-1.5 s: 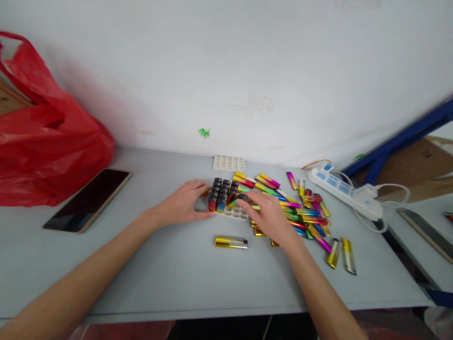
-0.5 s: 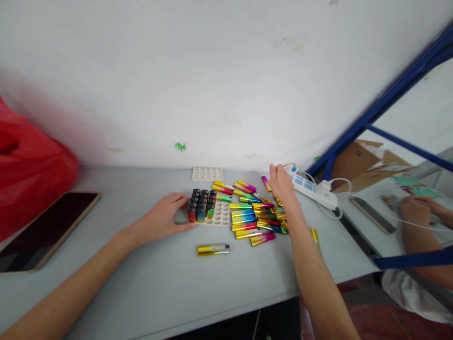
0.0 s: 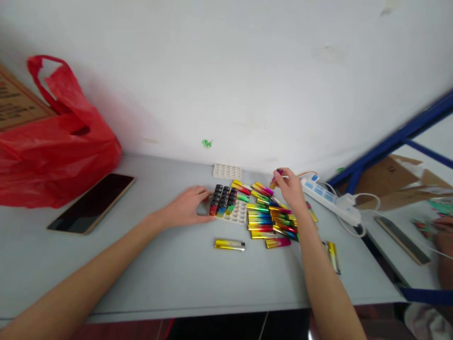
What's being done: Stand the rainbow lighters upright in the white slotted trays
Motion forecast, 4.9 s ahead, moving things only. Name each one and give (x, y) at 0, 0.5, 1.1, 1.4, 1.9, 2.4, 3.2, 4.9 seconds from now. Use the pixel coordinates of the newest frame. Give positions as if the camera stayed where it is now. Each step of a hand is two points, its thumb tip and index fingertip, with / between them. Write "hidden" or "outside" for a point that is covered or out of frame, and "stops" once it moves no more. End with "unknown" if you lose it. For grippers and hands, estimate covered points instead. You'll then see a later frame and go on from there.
magenta and gold lighter: (276, 178) (252, 195) (249, 202) (250, 203) (248, 199) (236, 207) (227, 208) (227, 208)
left hand: (215, 218)/(213, 200) (216, 218)/(213, 201) (216, 218)/(213, 201) (216, 218)/(213, 200) (217, 219)/(214, 200) (220, 218)/(210, 205) (218, 219)/(209, 205) (210, 217)/(204, 206)
right hand: (274, 171)/(274, 174) (243, 190)/(250, 207) (238, 198)/(244, 210) (238, 199)/(245, 210) (240, 198)/(244, 206) (234, 205)/(243, 216) (251, 191)/(259, 206) (256, 191)/(255, 191)

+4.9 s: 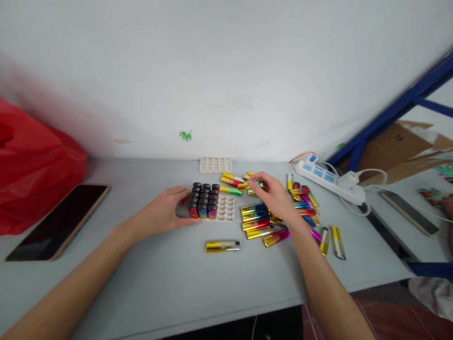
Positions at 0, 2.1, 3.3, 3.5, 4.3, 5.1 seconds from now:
green and gold lighter: (253, 183) (238, 187) (221, 193) stops
silver and gold lighter: (271, 191) (271, 191) (272, 188) (275, 182) (243, 189) (232, 190)
right hand: (247, 184)/(247, 184) (232, 188)/(234, 193) (270, 187)/(271, 184) (268, 182)/(270, 183) (242, 179)/(249, 201) (231, 190)/(232, 196)

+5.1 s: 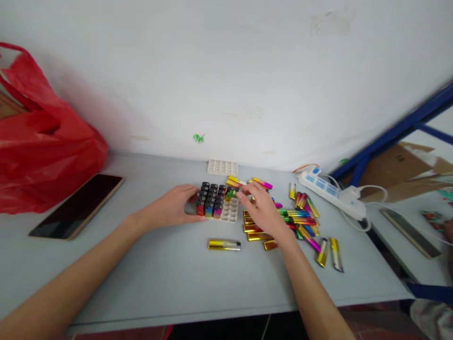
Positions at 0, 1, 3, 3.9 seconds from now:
silver and gold lighter: (239, 192) (228, 198) stops
magenta and gold lighter: (263, 182) (263, 182) (249, 197) (245, 195)
right hand: (238, 191)/(238, 198) (268, 182)/(265, 181) (238, 193)/(249, 208) (236, 195)/(236, 199)

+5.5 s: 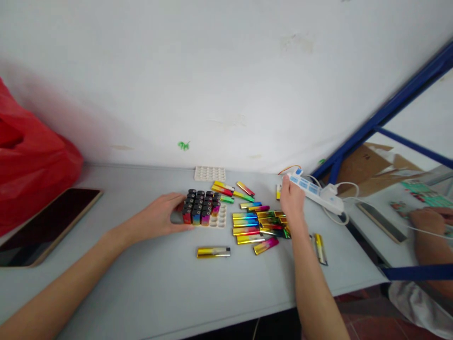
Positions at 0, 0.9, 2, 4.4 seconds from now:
red and gold lighter: hidden (270, 194) (240, 202) (216, 213)
right hand: (284, 176)/(278, 190) (268, 196)/(267, 195) (228, 197)/(238, 212) (252, 190)/(256, 197)

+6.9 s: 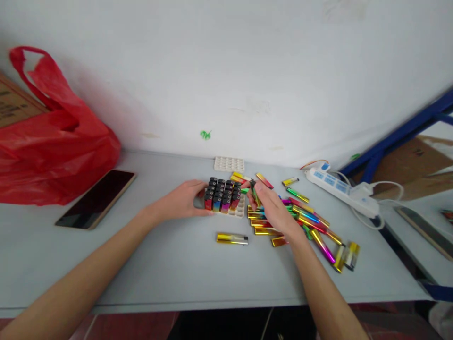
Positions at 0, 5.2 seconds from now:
green and gold lighter: (253, 193) (233, 206)
silver and gold lighter: (290, 180) (283, 188)
right hand: (253, 183)/(243, 194) (282, 187)/(280, 183)

